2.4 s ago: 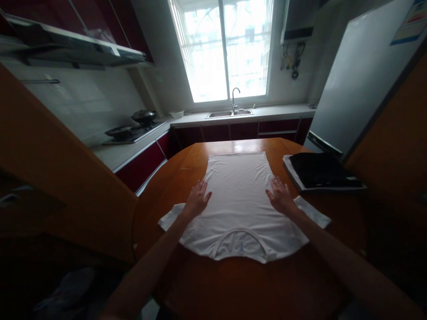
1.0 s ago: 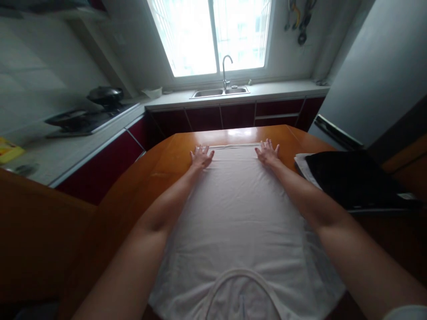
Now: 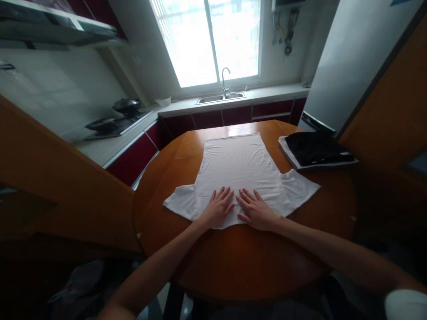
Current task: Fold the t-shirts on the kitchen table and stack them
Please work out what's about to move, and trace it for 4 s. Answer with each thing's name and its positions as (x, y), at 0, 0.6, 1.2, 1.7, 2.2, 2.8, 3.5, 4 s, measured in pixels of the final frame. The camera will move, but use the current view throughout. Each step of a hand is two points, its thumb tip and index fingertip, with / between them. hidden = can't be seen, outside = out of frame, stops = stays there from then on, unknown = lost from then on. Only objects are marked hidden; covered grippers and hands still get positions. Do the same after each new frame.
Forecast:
left hand: (233, 204)/(234, 191) (217, 193)/(218, 184) (174, 200)/(168, 203) (189, 185)/(188, 177) (204, 177)/(204, 176) (201, 175)/(202, 177) (200, 181)/(197, 185) (209, 181)/(210, 178)
right hand: (239, 215)/(235, 196) (229, 196)/(227, 186) (231, 193)/(227, 187) (227, 199)/(220, 198) (224, 209)/(216, 204) (221, 215)/(217, 212) (222, 213)/(217, 209) (222, 214)/(217, 205)

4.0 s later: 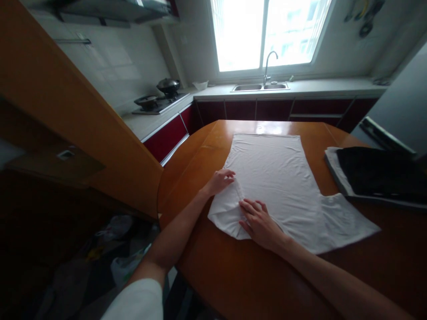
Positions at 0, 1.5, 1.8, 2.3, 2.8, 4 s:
white t-shirt: (270, 185) (264, 183) (265, 182) (257, 181) (258, 180) (262, 182)
left hand: (233, 179)/(234, 176) (239, 191)/(236, 178) (241, 189)/(239, 176) (240, 189)/(239, 178) (246, 188)/(246, 177) (246, 188)/(248, 182)
right hand: (242, 222)/(237, 210) (247, 212)/(248, 198) (247, 212)/(248, 198) (265, 199)/(264, 192) (375, 216)/(378, 216) (315, 178)/(311, 177)

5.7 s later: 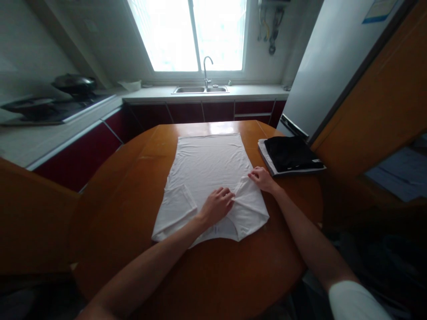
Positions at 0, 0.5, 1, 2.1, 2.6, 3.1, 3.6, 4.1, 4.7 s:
left hand: (233, 200)/(235, 198) (234, 200)/(235, 202) (234, 199)/(235, 199) (190, 186)/(193, 180) (187, 193)/(186, 182) (189, 196)/(187, 185) (193, 197)/(190, 185) (190, 197)/(192, 185) (157, 247)/(183, 235)
right hand: (249, 174)/(250, 178) (245, 176)/(245, 177) (249, 172)/(245, 172) (237, 184)/(239, 173) (234, 186)/(241, 173) (234, 189)/(240, 176) (234, 188)/(240, 177) (234, 185)/(235, 174) (258, 229)/(249, 224)

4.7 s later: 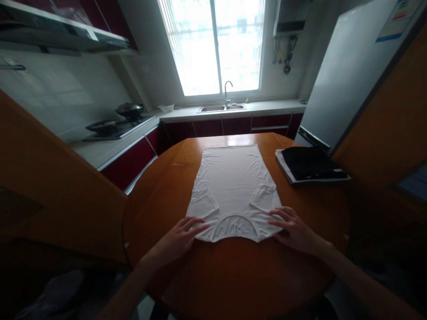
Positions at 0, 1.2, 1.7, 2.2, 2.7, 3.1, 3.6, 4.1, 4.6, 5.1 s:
white t-shirt: (233, 189) (233, 193) (233, 202) (232, 189) (232, 184) stops
left hand: (188, 236)/(209, 228) (184, 232)/(191, 232) (183, 241)/(186, 243) (193, 203)/(193, 201) (195, 191)/(195, 190) (196, 190)/(196, 189) (199, 188)/(201, 184) (225, 200)/(225, 189) (221, 197)/(219, 186) (216, 196)/(213, 185)
right hand: (277, 232)/(268, 226) (287, 226)/(281, 229) (290, 221)/(287, 221) (268, 188)/(269, 190) (268, 180)/(267, 181) (267, 180)/(266, 180) (266, 180)/(264, 179) (241, 195)/(242, 184) (249, 190)/(251, 179) (257, 187)/(261, 178)

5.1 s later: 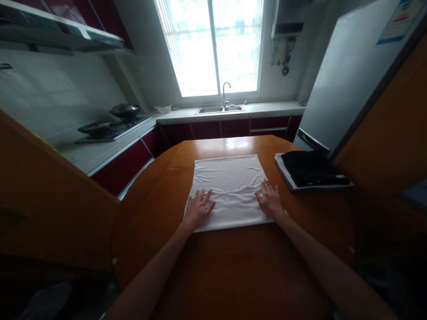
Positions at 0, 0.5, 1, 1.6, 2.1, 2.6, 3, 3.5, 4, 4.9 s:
left hand: (214, 203)/(211, 191) (193, 198)/(192, 197) (195, 198)/(193, 199) (192, 190)/(192, 190) (212, 200)/(217, 197) (213, 191)/(215, 191) (216, 192)/(219, 190) (227, 202)/(226, 191) (231, 205)/(232, 193) (231, 203)/(231, 192)
right hand: (257, 194)/(261, 184) (268, 189)/(268, 187) (267, 188)/(269, 190) (269, 179)/(271, 182) (256, 190)/(251, 187) (247, 185)/(247, 188) (245, 189)/(244, 187) (239, 199)/(241, 187) (236, 202)/(236, 190) (255, 197)/(259, 186)

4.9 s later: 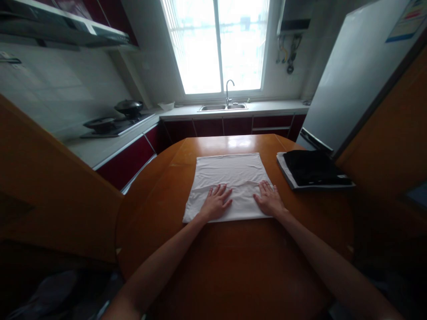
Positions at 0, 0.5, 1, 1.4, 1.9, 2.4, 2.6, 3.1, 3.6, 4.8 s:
white t-shirt: (233, 187) (232, 186) (232, 186) (232, 186) (231, 188) (232, 188) (232, 189) (233, 209) (233, 209) (233, 204)
left hand: (232, 200)/(232, 189) (211, 200)/(211, 190) (211, 200)/(211, 189) (206, 207)/(207, 196) (185, 224)/(194, 218) (183, 221)/(192, 219) (181, 223)/(189, 224) (176, 224)/(181, 220) (191, 213)/(188, 214) (213, 216)/(216, 204)
right hand: (256, 195)/(260, 184) (256, 195)/(259, 184) (259, 192)/(262, 182) (263, 195)/(262, 186) (281, 216)/(273, 210) (285, 212)/(277, 210) (286, 216)/(279, 216) (287, 215)/(282, 214) (273, 208)/(276, 210) (252, 206)/(249, 195)

